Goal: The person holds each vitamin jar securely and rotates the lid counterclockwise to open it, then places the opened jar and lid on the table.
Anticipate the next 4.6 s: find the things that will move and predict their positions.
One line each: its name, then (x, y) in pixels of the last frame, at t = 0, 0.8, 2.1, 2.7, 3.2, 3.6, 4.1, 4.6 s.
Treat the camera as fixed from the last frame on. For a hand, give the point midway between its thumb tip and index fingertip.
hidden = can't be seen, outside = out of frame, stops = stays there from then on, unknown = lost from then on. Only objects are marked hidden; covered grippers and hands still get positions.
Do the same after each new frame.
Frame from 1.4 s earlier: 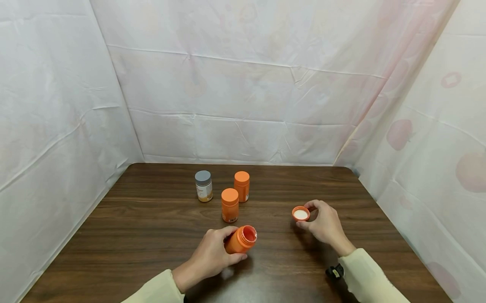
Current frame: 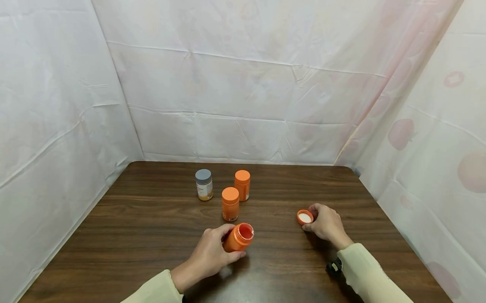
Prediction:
open orange vitamin jar: (238, 238) (226, 229) (207, 218) (194, 208) (186, 203) (177, 200) (171, 202) (170, 202)
left hand: (242, 245) (230, 234) (209, 221) (194, 210) (184, 205) (175, 202) (169, 203) (167, 202)
right hand: (306, 222) (300, 214) (286, 234) (283, 239) (282, 242) stops

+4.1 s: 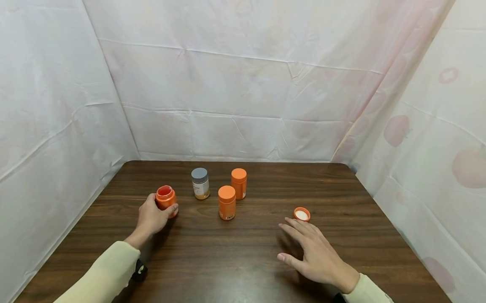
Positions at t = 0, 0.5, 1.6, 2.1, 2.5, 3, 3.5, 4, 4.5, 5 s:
left hand: (165, 203) (163, 201) (173, 186) (188, 196) (197, 203) (206, 207) (214, 209) (219, 207) (222, 206) (225, 205)
right hand: (278, 242) (278, 242) (278, 242) (279, 242) (279, 243) (278, 245) (277, 247) (276, 249) (273, 252) (268, 252)

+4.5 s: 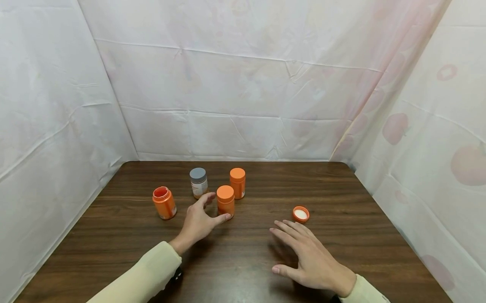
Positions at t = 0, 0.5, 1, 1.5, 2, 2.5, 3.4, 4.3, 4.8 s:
capped orange vitamin jar: (226, 202) (226, 202) (226, 202) (225, 202) (226, 202) (224, 206) (226, 216) (230, 226) (234, 229)
left hand: (221, 206) (223, 205) (224, 203) (226, 204) (226, 202) (224, 206) (226, 217) (232, 228) (236, 232)
right hand: (271, 251) (267, 251) (266, 251) (266, 252) (266, 252) (268, 249) (268, 247) (267, 243) (266, 242)

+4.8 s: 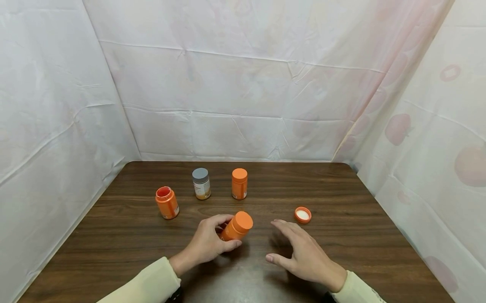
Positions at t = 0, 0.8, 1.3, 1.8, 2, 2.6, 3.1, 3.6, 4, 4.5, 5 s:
capped orange vitamin jar: (236, 229) (244, 233) (248, 236) (252, 238) stops
left hand: (238, 232) (245, 238) (251, 241) (254, 244) stops
right hand: (268, 242) (266, 239) (264, 238) (260, 236) stops

